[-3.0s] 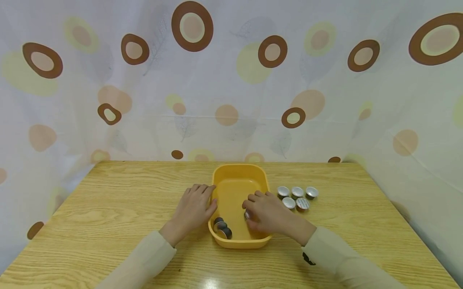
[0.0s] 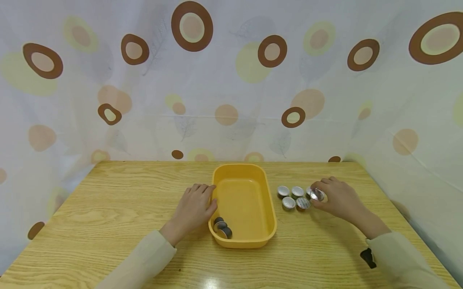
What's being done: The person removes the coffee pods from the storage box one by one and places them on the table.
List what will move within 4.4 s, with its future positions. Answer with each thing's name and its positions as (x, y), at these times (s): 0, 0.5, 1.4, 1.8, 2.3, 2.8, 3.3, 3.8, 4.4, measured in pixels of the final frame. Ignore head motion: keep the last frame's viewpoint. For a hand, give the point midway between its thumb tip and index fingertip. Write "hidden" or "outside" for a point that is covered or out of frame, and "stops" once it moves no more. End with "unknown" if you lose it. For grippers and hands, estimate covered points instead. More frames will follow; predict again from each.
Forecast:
coffee pod with silver foil lid: (317, 195) (319, 200) (318, 204) stops
right hand: (314, 195) (317, 198) (316, 204) (315, 203) (315, 202) (311, 196) (298, 195) (284, 195) (265, 201)

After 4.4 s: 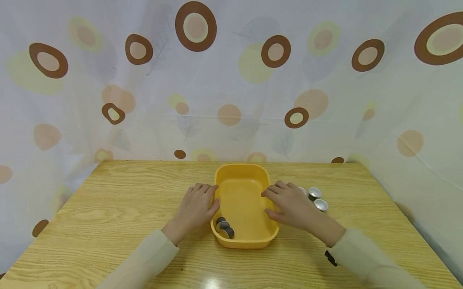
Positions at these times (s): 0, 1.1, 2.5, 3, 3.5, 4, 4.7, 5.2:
coffee pod with silver foil lid: (227, 233) (227, 233) (227, 233) (228, 233) (230, 233) (233, 232) (236, 229) (239, 224)
right hand: (267, 201) (242, 220) (231, 231) (231, 232) (234, 231) (236, 230) (236, 229) (241, 222)

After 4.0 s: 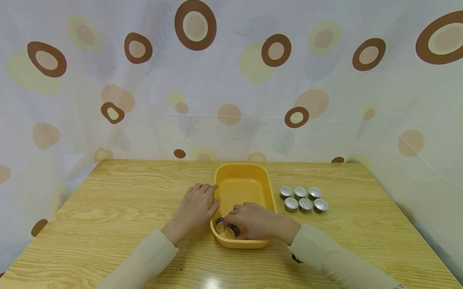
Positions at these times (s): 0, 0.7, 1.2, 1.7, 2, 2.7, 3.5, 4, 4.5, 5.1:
coffee pod with silver foil lid: (232, 232) (235, 229) (239, 224) (246, 218) (251, 213) (267, 203) (287, 199) (291, 208) (292, 216) (294, 218)
right hand: (235, 230) (236, 229) (240, 222) (247, 216) (253, 212) (269, 202) (289, 199) (291, 207) (292, 215) (294, 216)

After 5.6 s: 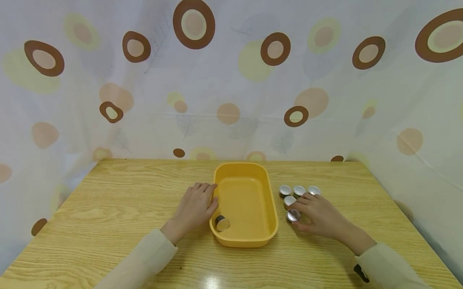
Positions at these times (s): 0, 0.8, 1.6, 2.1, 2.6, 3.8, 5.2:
right hand: (295, 213) (297, 214) (285, 202) (270, 201) (253, 208) (230, 220) (231, 219)

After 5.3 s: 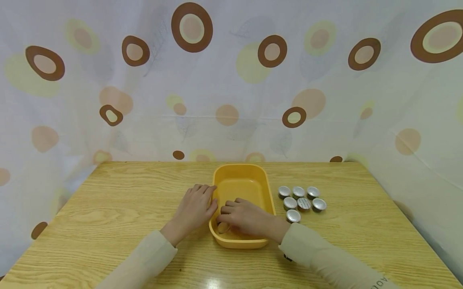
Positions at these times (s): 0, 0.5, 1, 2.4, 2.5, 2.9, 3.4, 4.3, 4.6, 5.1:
coffee pod with silver foil lid: (223, 227) (223, 227) (224, 228) (229, 223) (230, 222) (235, 217) (244, 211) (264, 199) (272, 197) (286, 201)
right hand: (230, 220) (229, 220) (230, 223) (233, 220) (233, 219) (238, 215) (248, 209) (267, 198) (275, 197) (289, 200)

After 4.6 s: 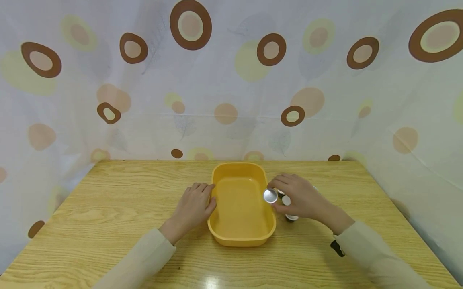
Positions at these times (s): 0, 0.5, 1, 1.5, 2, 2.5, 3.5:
coffee pod with silver foil lid: (271, 196) (284, 199) (299, 205) (308, 210) (307, 214) stops
right hand: (274, 196) (288, 198) (300, 204) (310, 208) (310, 212) stops

